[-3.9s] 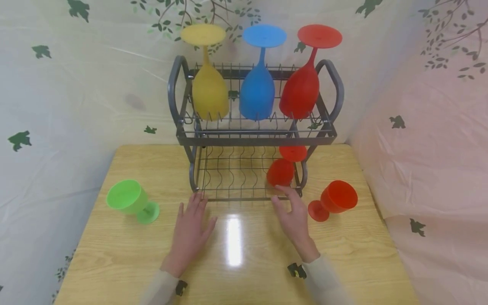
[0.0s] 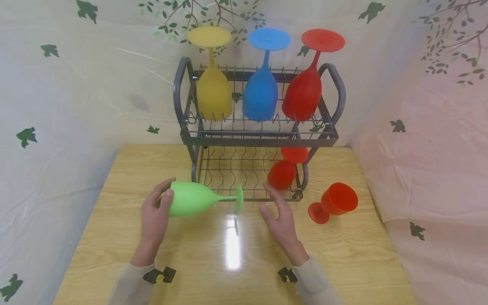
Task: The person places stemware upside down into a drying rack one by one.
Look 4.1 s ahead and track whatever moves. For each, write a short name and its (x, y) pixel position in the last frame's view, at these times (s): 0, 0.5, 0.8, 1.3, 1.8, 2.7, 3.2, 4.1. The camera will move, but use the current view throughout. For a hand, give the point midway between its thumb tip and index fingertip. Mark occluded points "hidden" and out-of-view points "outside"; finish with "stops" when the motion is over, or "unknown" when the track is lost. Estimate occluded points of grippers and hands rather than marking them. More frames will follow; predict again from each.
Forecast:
green plastic wine glass: (200, 199) (213, 195) (220, 194) (229, 193) (233, 190) (238, 188) (242, 190) (251, 189)
left hand: (173, 184) (184, 185) (190, 185) (200, 183) (204, 182) (209, 180) (215, 184) (213, 204)
right hand: (263, 195) (264, 195) (259, 196) (254, 195) (250, 193) (246, 192) (249, 192) (257, 190)

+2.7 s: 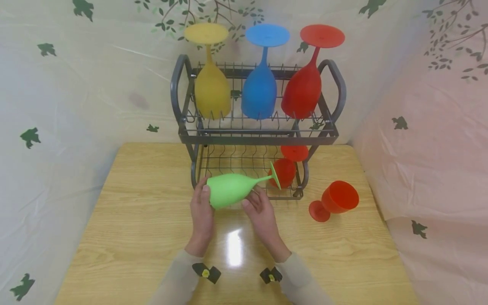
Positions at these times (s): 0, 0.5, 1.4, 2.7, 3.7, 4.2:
green plastic wine glass: (237, 187) (242, 189) (251, 188) (257, 171) (254, 169) (252, 169)
left hand: (209, 179) (214, 183) (212, 203) (216, 209) stops
right hand: (246, 191) (249, 190) (256, 189) (260, 173) (257, 170) (256, 169)

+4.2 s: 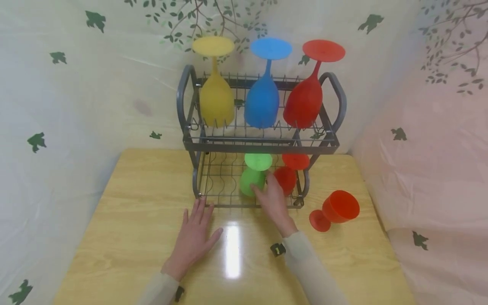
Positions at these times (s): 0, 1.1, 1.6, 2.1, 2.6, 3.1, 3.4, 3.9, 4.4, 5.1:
right hand: (257, 177) (276, 191) (311, 196) (341, 200) (351, 205) (350, 209) (349, 211) (342, 213) (338, 215) (338, 214)

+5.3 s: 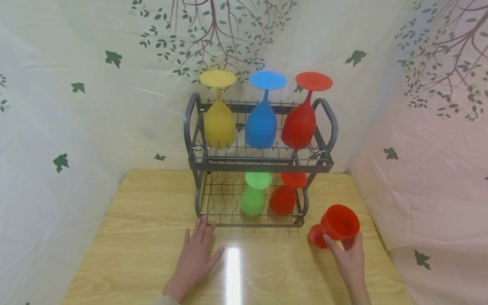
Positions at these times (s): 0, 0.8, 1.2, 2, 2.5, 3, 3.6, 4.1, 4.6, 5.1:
red plastic wine glass: (336, 226) (323, 228) (320, 229) (302, 231) (290, 229) (275, 226) (260, 226) (253, 229) (255, 234) (255, 234)
right hand: (335, 228) (322, 230) (318, 230) (301, 229) (289, 228) (274, 227) (262, 228) (257, 232) (256, 234) (254, 235)

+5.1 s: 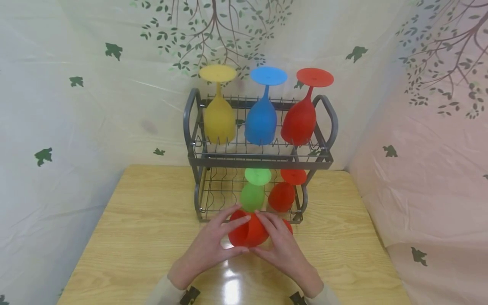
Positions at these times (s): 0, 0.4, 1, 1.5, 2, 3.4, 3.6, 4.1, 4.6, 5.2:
red plastic wine glass: (255, 230) (255, 230) (253, 227) (248, 223) (242, 219) (249, 218) (250, 219) (250, 218) (248, 216) (242, 208)
left hand: (250, 235) (250, 234) (240, 229) (228, 223) (218, 217) (224, 216) (226, 218) (223, 216) (212, 222) (211, 226)
right hand: (253, 231) (252, 231) (257, 233) (278, 221) (291, 216) (262, 220) (261, 220) (259, 219) (256, 216) (247, 209)

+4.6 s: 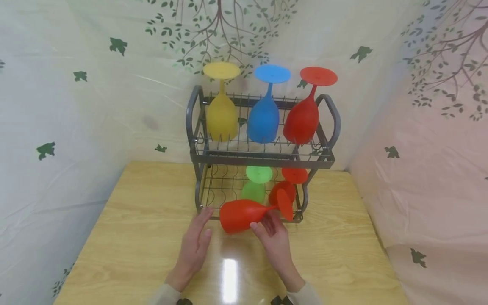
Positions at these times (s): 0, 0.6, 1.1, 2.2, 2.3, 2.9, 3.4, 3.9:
red plastic wine glass: (249, 214) (243, 206) (237, 199) (226, 190) (225, 190) (223, 189) stops
right hand: (256, 215) (248, 207) (239, 202) (227, 190) (226, 190) (224, 188) (222, 187) (228, 187)

